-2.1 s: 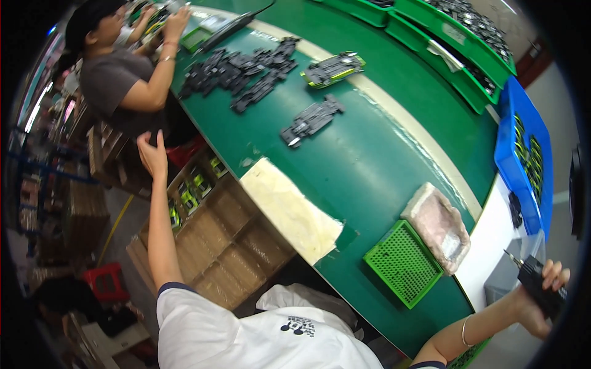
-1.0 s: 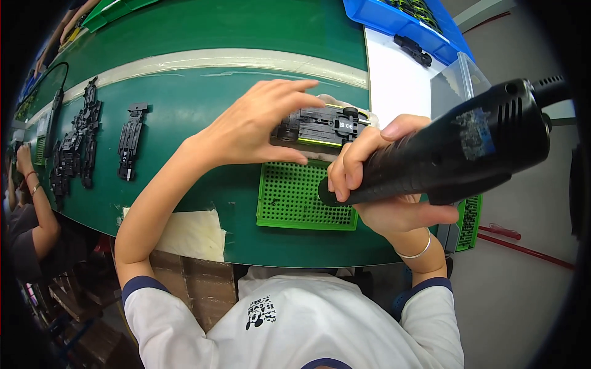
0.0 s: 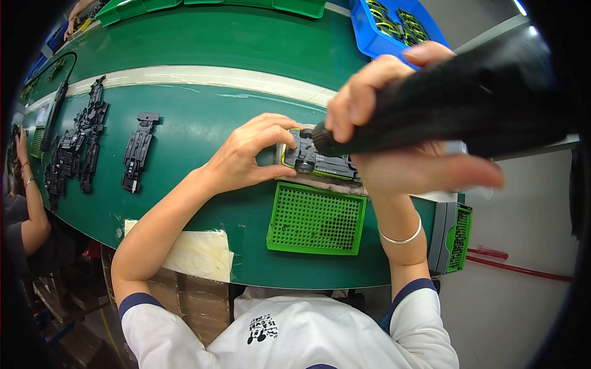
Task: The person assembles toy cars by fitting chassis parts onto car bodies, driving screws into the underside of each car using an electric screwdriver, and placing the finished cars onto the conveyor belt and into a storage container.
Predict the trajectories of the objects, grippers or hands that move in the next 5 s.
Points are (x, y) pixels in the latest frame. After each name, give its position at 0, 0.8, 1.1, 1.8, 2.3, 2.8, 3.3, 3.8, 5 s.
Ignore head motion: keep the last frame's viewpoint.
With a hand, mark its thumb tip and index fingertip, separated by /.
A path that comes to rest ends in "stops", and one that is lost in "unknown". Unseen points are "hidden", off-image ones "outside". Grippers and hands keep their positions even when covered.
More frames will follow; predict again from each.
black electric screwdriver: (443, 103) (395, 60) (391, 57) (507, 189) (508, 181) (504, 180) (500, 169) (506, 161) (510, 152)
lime green toy car: (323, 157) (320, 165) (316, 167) (323, 158) (319, 154) (314, 155) (305, 158) (293, 160) (291, 158)
black car chassis plate: (323, 157) (320, 166) (316, 168) (325, 159) (324, 155) (318, 156) (311, 161) (293, 160) (300, 159)
left hand: (290, 172)/(288, 148) (288, 176)/(288, 155) (289, 175)/(288, 156) (315, 179)/(334, 159) (344, 184)/(363, 151) (341, 183)/(367, 148) (331, 183)/(353, 156) (333, 180)/(357, 160) (341, 184)/(367, 165)
right hand: (509, 219)/(416, 21) (424, 128)/(323, 54) (402, 131)/(317, 61) (530, 255)/(530, 154) (518, 246)/(502, 144) (526, 232)/(482, 124) (518, 229)/(490, 120) (522, 219)/(492, 129) (527, 200)/(476, 115)

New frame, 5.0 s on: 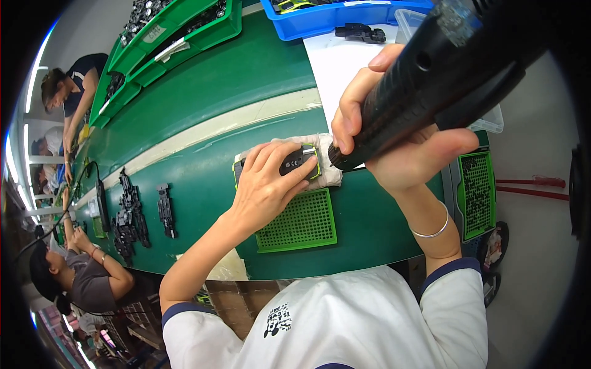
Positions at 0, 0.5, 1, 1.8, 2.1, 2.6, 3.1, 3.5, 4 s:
black electric screwdriver: (429, 78) (386, 167) (345, 171) (377, 132) (356, 107) (354, 105) (469, 66) (461, 58) (448, 54)
left hand: (302, 183)/(314, 159) (290, 185)/(296, 162) (292, 185)/(294, 165) (296, 184)/(297, 166) (293, 186)/(295, 168) (297, 189)/(297, 168) (262, 193)/(246, 156) (271, 204)/(270, 174) (256, 198)/(244, 159)
right hand: (496, 157)/(357, 56) (450, 250)/(336, 138) (398, 242)/(307, 165) (447, 233)/(331, 95) (413, 186)/(309, 98) (395, 198)/(304, 107) unknown

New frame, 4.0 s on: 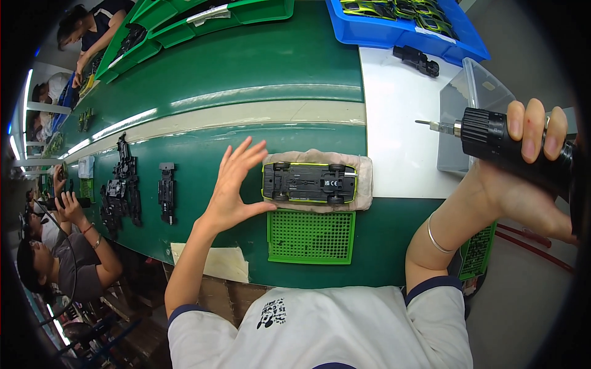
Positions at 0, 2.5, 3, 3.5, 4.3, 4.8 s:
black electric screwdriver: (517, 148) (507, 143) (527, 156) (526, 149) (520, 151) (522, 155)
lime green toy car: (309, 183) (315, 188) (161, 89) (182, 80) (145, 96) (258, 67)
black car chassis plate: (309, 183) (315, 190) (165, 88) hidden hidden hidden
left hand: (276, 205)/(273, 162) (300, 221)/(295, 152) (166, 108)/(149, 64) (186, 93)/(198, 49) (137, 109)/(144, 77) (245, 81)/(245, 42)

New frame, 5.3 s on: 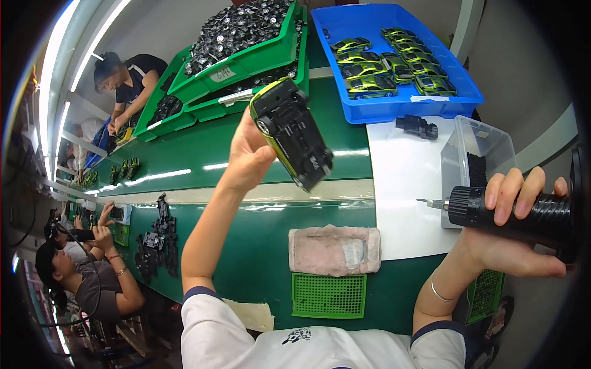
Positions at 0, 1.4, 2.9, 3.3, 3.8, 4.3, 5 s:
black electric screwdriver: (508, 214) (490, 206) (417, 126) (402, 133) (389, 134) (398, 129) (408, 131)
lime green toy car: (292, 134) (234, 154) (329, 187) (343, 205) (341, 207) (333, 183) (342, 198)
black car chassis plate: (295, 135) hidden (329, 190) (344, 207) (341, 209) (333, 185) (341, 200)
axle with two black wheels: (282, 112) hidden (325, 153) (341, 173) (341, 179) (331, 140) (340, 166)
axle with two black wheels: (316, 170) hidden (339, 242) (349, 260) (343, 263) (337, 235) (339, 252)
left hand: (271, 148)/(275, 98) (221, 173)/(220, 131) (287, 223)/(358, 157) (302, 238)/(371, 175) (300, 233)/(372, 183) (269, 203)/(371, 161) (298, 229)/(375, 164)

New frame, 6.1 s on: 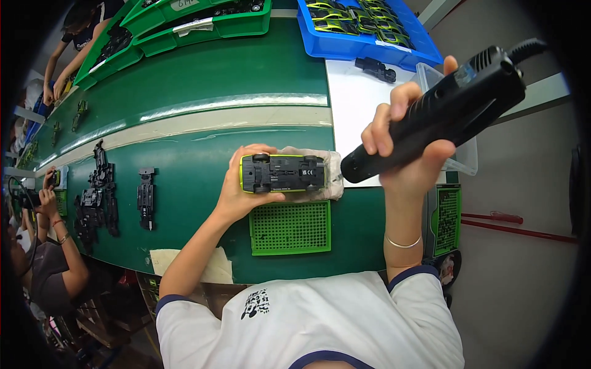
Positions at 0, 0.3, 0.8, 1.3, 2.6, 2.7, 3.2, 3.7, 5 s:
black electric screwdriver: (434, 115) (416, 133) (408, 139) (412, 137) (279, 113) (276, 112) (316, 145) (413, 304) (394, 301)
black car chassis plate: (283, 173) (281, 172) (283, 174) (284, 174) (272, 177) (272, 178) (280, 173) (287, 175) (193, 153)
axle with two black wheels: (261, 173) (257, 173) (258, 175) (258, 174) hidden hidden (283, 171) (278, 172) (278, 172)
left hand: (283, 200)/(267, 158) (275, 194)/(255, 147) (271, 197)/(261, 155) (272, 197)/(261, 156) (261, 193)/(241, 189) (260, 191)/(241, 189) (256, 188)/(247, 182) (277, 222)/(279, 192) (179, 140)/(195, 99)
right hand: (453, 153)/(419, 63) (403, 162)/(420, 82) (378, 168)/(399, 89) (382, 183)/(399, 86) (230, 170)/(229, 116) (230, 177)/(231, 115) (274, 237)/(312, 50) (459, 291)/(386, 324) (317, 191)/(319, 141)

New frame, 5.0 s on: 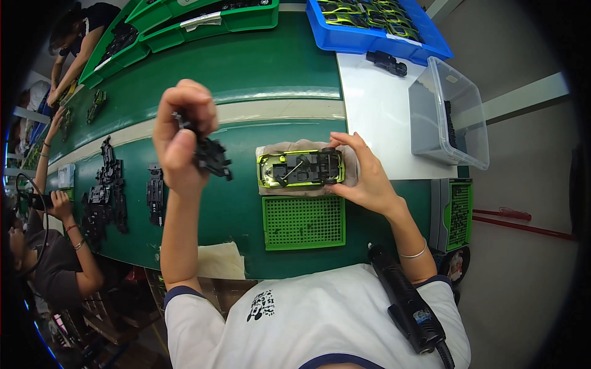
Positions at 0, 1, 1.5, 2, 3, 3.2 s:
black car chassis plate: (205, 149) (201, 158) (215, 170) (227, 192) (235, 197) (233, 199)
axle with two black wheels: (292, 171) (222, 148) (228, 162) (221, 154) stops
axle with two black wheels: (330, 167) (277, 170) stops
left hand: (190, 136)/(205, 94) (234, 170)/(213, 132) (232, 179)/(219, 146) (280, 171)/(266, 151) (281, 172)/(271, 154) (281, 173)/(269, 155)
right hand: (330, 186)/(332, 135) (285, 191)/(274, 141) (322, 188)/(319, 161) (320, 191)/(305, 177) (314, 194)/(293, 178) (314, 194)/(293, 179)

